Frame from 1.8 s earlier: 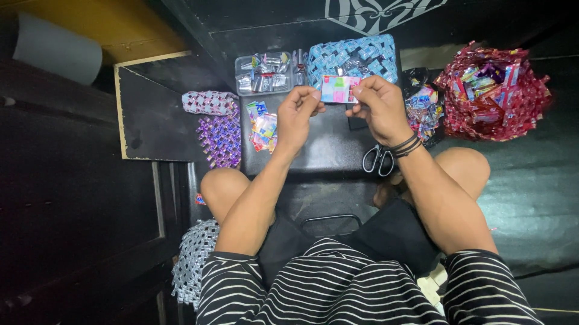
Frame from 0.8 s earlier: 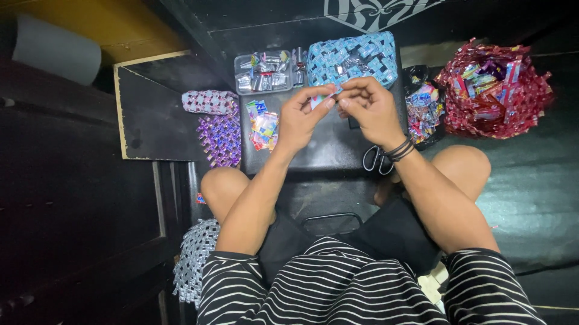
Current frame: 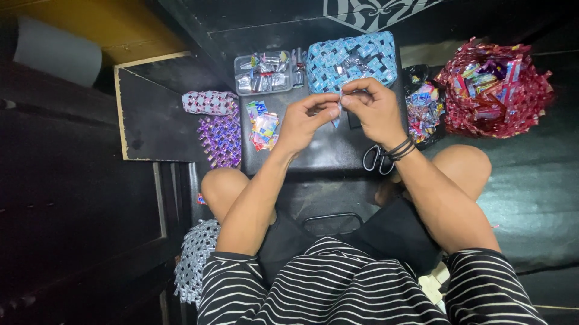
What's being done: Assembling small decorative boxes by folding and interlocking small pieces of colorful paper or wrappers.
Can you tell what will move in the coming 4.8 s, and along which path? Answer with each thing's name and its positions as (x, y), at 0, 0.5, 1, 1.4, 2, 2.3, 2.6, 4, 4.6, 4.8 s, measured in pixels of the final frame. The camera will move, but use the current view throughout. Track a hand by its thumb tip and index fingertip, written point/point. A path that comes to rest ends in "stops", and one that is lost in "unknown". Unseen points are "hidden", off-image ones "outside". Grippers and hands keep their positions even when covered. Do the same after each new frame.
right hand: (344, 99)/(347, 86) (340, 103)/(338, 101) (346, 99)/(340, 99) (340, 102)/(340, 94) (340, 105)/(339, 98) (340, 103)/(338, 97) (342, 103)/(336, 100) (338, 108)/(340, 102) stops

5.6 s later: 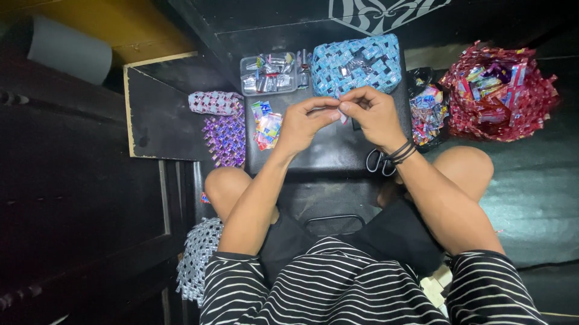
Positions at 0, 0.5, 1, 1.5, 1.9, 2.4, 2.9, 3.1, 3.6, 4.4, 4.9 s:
colorful pink and blue wrapper: (342, 112) (342, 112) (340, 100) (335, 102) (337, 104) (337, 95) (340, 107) (339, 109) (336, 109) (335, 109) (331, 99)
left hand: (339, 118)/(336, 103) (337, 113)/(332, 101) (331, 107)/(328, 100) (329, 108)/(327, 103) (328, 102)/(329, 105) (329, 103)/(329, 99) (337, 113)/(335, 103) (339, 114)/(334, 104) (336, 112)/(331, 105) (332, 111)/(329, 109) (327, 112)/(324, 114)
right hand: (340, 105)/(342, 96) (337, 107)/(341, 97) (346, 99)/(352, 82) (339, 101)/(344, 98) (344, 95)/(346, 113) (337, 101)/(350, 86) (344, 100)/(340, 97) (342, 101)/(338, 98) (340, 102)/(337, 99) (342, 108)/(338, 103) (346, 101)/(347, 97)

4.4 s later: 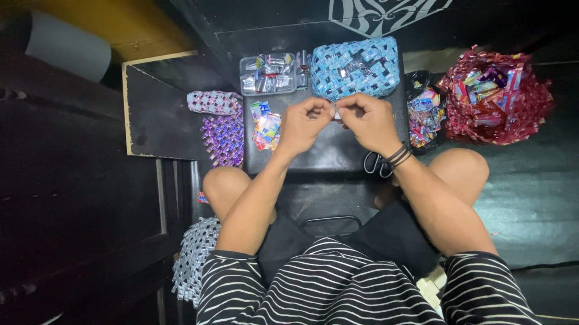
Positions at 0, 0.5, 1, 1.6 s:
colorful pink and blue wrapper: (336, 112) (331, 101) (327, 100) (337, 97)
right hand: (343, 111)/(338, 106) (346, 103)/(348, 100) (337, 111)/(335, 111) (348, 94)/(335, 95)

